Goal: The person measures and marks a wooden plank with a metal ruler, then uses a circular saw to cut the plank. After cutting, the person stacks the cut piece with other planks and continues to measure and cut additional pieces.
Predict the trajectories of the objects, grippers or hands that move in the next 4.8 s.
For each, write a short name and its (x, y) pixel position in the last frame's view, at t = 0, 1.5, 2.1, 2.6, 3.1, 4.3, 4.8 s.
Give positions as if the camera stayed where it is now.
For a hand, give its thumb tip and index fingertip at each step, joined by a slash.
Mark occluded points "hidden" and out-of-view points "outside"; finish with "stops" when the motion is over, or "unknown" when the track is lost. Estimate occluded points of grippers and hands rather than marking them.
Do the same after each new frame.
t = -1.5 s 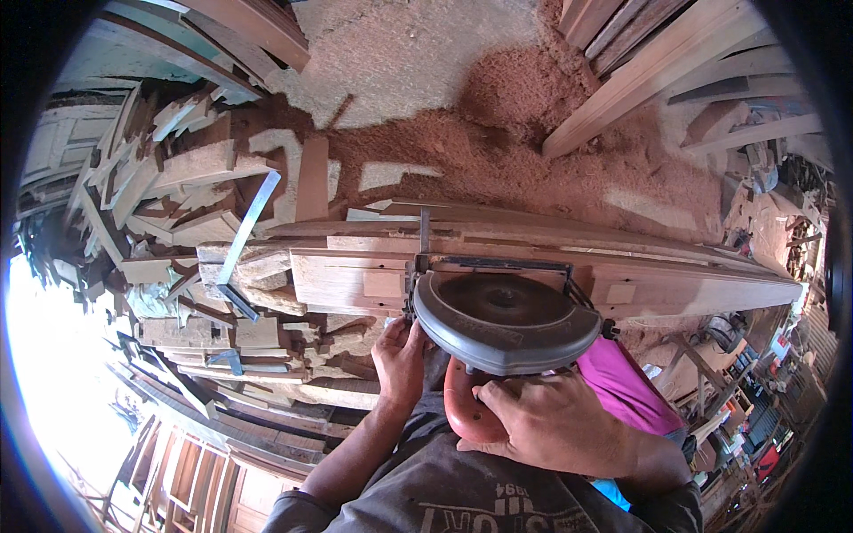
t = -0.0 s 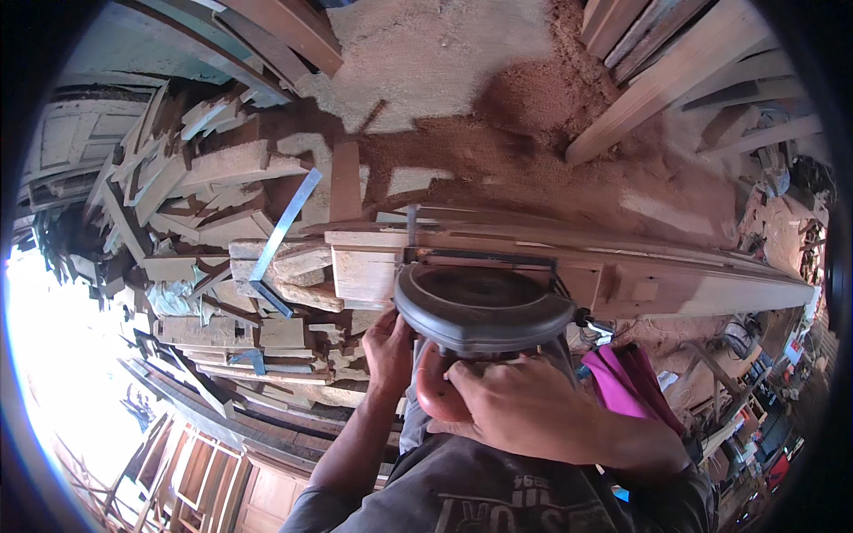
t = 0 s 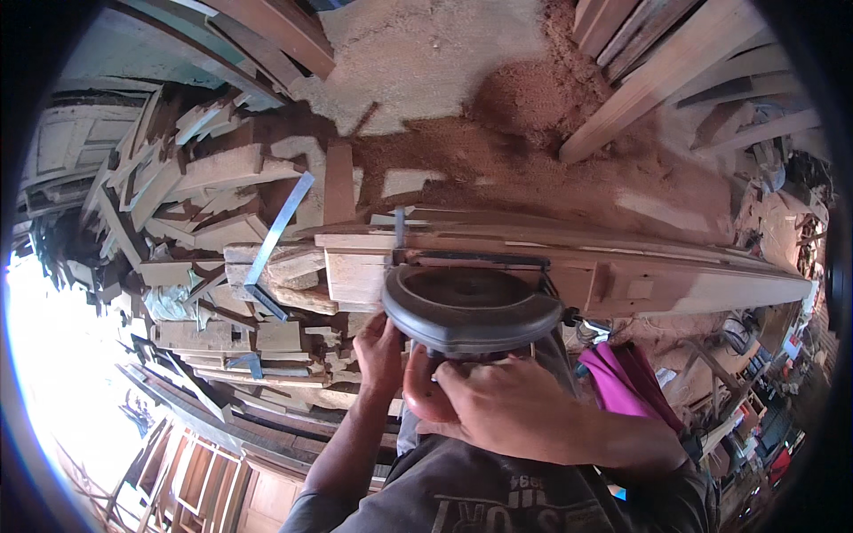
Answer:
circular saw with red handle: (467, 326) (517, 333) (526, 332) (534, 326) (528, 325) (495, 318) (446, 314)
left hand: (401, 312)/(407, 309) (443, 318)/(444, 313) (452, 317)/(452, 313) (457, 313)/(460, 319) (472, 306)/(462, 316) (435, 300)/(434, 308) (396, 299)/(401, 303)
right hand: (432, 422)/(462, 387) (499, 429)/(529, 388) (510, 424)/(541, 387) (508, 431)/(534, 386) (514, 425)/(530, 369) (474, 424)/(505, 370) (413, 423)/(444, 373)

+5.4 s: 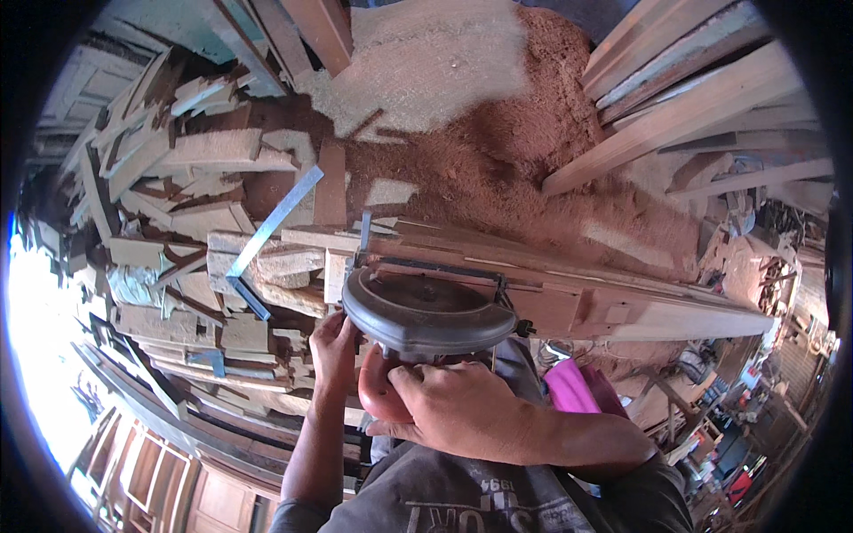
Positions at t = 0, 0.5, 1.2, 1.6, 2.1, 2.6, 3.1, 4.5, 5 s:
circular saw with red handle: (421, 325) (405, 329) (393, 327) (390, 327) (377, 327) (361, 314) (372, 309) (685, 329) (684, 327)
left hand: (355, 312)/(361, 315) (343, 319)/(345, 315) (342, 326)/(342, 317) (343, 326)/(339, 311) (331, 342)/(321, 311) (328, 342)/(324, 330) (321, 308)/(322, 310) (427, 346)/(415, 353) (294, 282)/(278, 283)
right hand: (388, 420)/(414, 390) (383, 421)/(401, 390) (363, 411)/(390, 391) (346, 419)/(381, 387) (337, 424)/(366, 385) (328, 409)/(350, 386) (337, 426)/(365, 393) (688, 364)/(697, 338) (691, 365)/(702, 339)

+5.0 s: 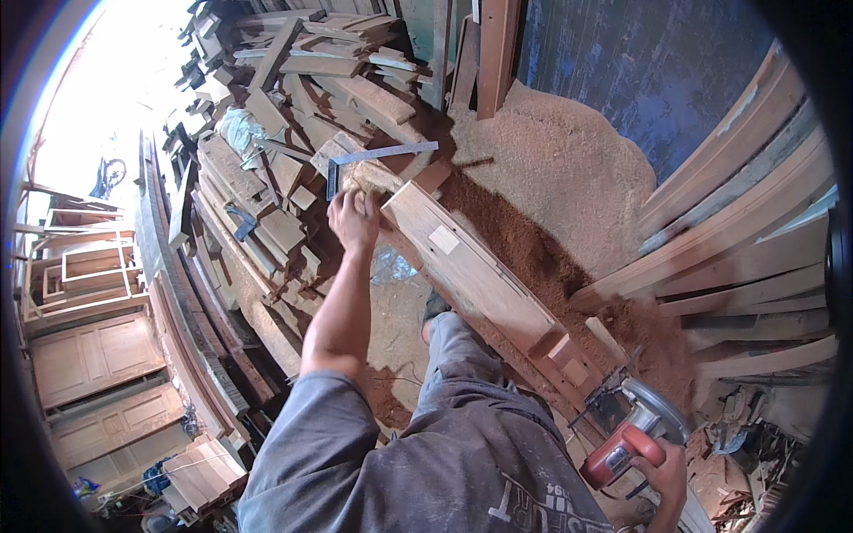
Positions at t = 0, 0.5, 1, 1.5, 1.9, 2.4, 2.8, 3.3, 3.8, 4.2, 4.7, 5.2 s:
metal try square with black handle: (372, 155) (371, 153) (383, 256) (395, 254) (396, 252) (388, 256) (388, 257) (420, 295) (457, 349) stops
left hand: (368, 196)/(357, 189) (386, 151)/(378, 148) (387, 251)/(387, 245) (402, 250)/(403, 243) (400, 247)/(403, 238) (400, 247)/(403, 242) (401, 244)/(404, 240) (426, 287)/(429, 277) (474, 333)/(477, 323) (480, 335)/(482, 319) stops
right hand: (629, 466)/(650, 451) (634, 468)/(653, 452) (642, 467)/(654, 458) (644, 471)/(655, 460) (645, 477)/(658, 467) (645, 470)/(658, 465) (645, 471)/(658, 463) (643, 473)/(659, 460) stops

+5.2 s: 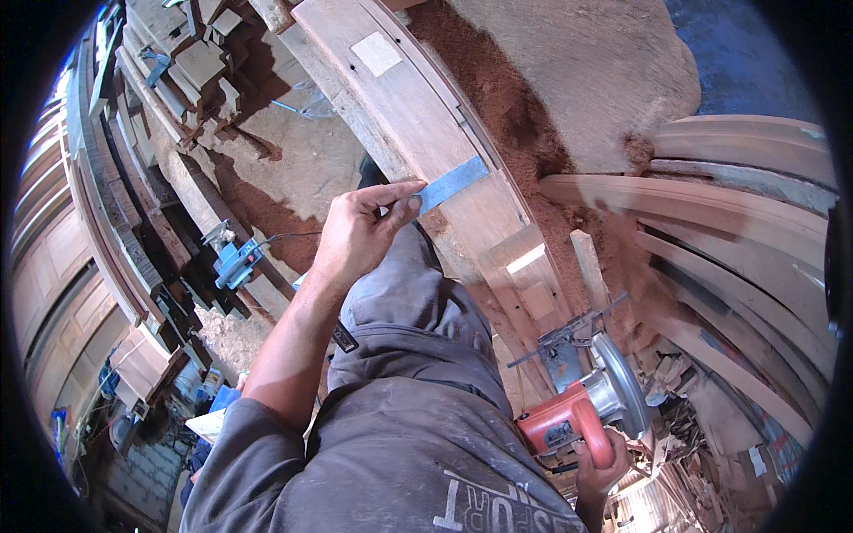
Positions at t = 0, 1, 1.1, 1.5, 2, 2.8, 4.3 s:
circular saw with red handle: (590, 397) (590, 393) (591, 393) (588, 390) (586, 392) (586, 404) (437, 454)
metal try square with black handle: (373, 227) (380, 225) (375, 221) (328, 198) (197, 42) outside hidden
left hand: (414, 201)/(421, 183) (415, 200)/(419, 190) (415, 199)/(418, 190) (355, 164)/(357, 168) outside outside (553, 372)/(594, 358)
right hand: (572, 446)/(599, 434) (568, 442)/(597, 431) (569, 442)/(598, 430) (563, 435)/(592, 426) (564, 423)/(595, 415) (567, 435)/(600, 431) (382, 450)/(398, 464)

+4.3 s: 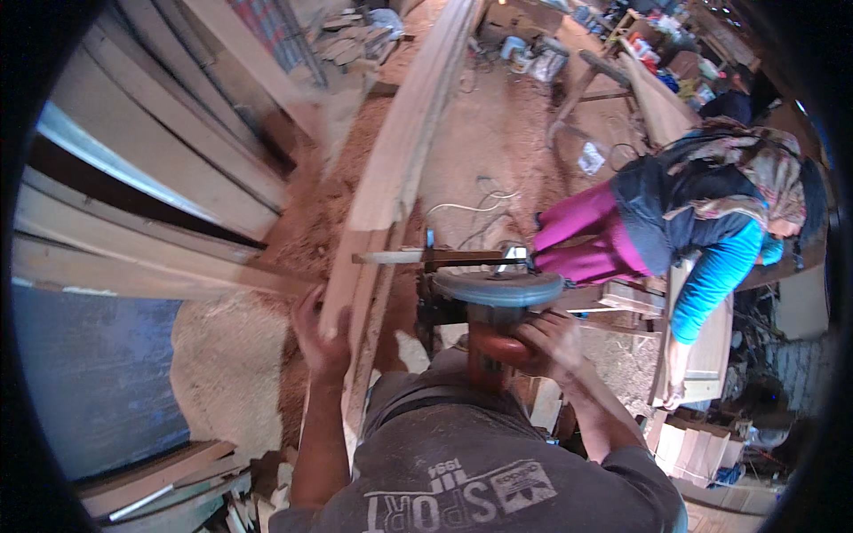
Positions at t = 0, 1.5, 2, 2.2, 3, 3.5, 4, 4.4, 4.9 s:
circular saw with red handle: (490, 304) (445, 329) (448, 329) (445, 330) (443, 333) (438, 327) (440, 325) (451, 316) (498, 303)
left hand: (348, 310)/(319, 290) (333, 323)/(312, 316) (334, 322)/(313, 321) (332, 323)/(311, 324) (329, 335)/(305, 321) (324, 336)/(302, 322) (326, 331)/(307, 322) (338, 317)/(323, 313) (371, 299)/(335, 255)
right hand: (513, 353)/(517, 334) (484, 373)/(475, 370) (482, 381)/(477, 370) (480, 385)/(474, 373) (485, 379)/(477, 372) (479, 374)/(467, 366) (476, 376)/(478, 366) (485, 373)/(486, 359) (520, 344)/(526, 324)

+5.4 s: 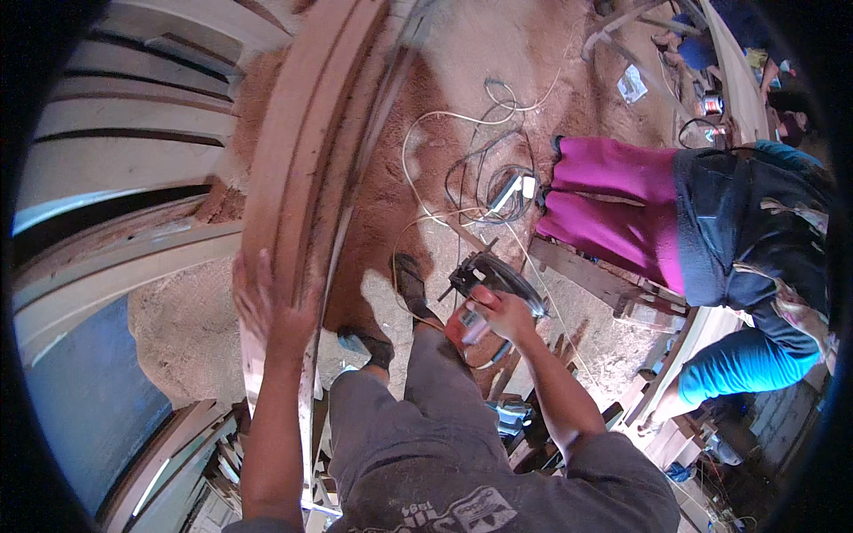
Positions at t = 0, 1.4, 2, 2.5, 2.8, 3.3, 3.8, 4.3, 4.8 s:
circular saw with red handle: (490, 296) (477, 273) (477, 273) hidden hidden hidden hidden hidden hidden
long notched wooden plank: (280, 180) (280, 180) (280, 180) (280, 180) (280, 180) (297, 204) (327, 226) (312, 276) (338, 199)
left hand: (318, 280)/(264, 248) (316, 267)/(274, 238) (335, 262)/(289, 233) (341, 259)/(299, 226) (313, 256)/(281, 233) (296, 273)/(270, 272) (328, 306)/(282, 300) (307, 372)/(279, 381) (310, 395)/(320, 414)
right hand: (472, 306)/(487, 300) (484, 366)/(486, 370) (478, 335)/(476, 333) (423, 195)/(433, 160) (310, 134)/(266, 91) (339, 109)/(296, 79) (390, 89)/(336, 81) (351, 182)/(305, 158) (377, 96)/(336, 56)

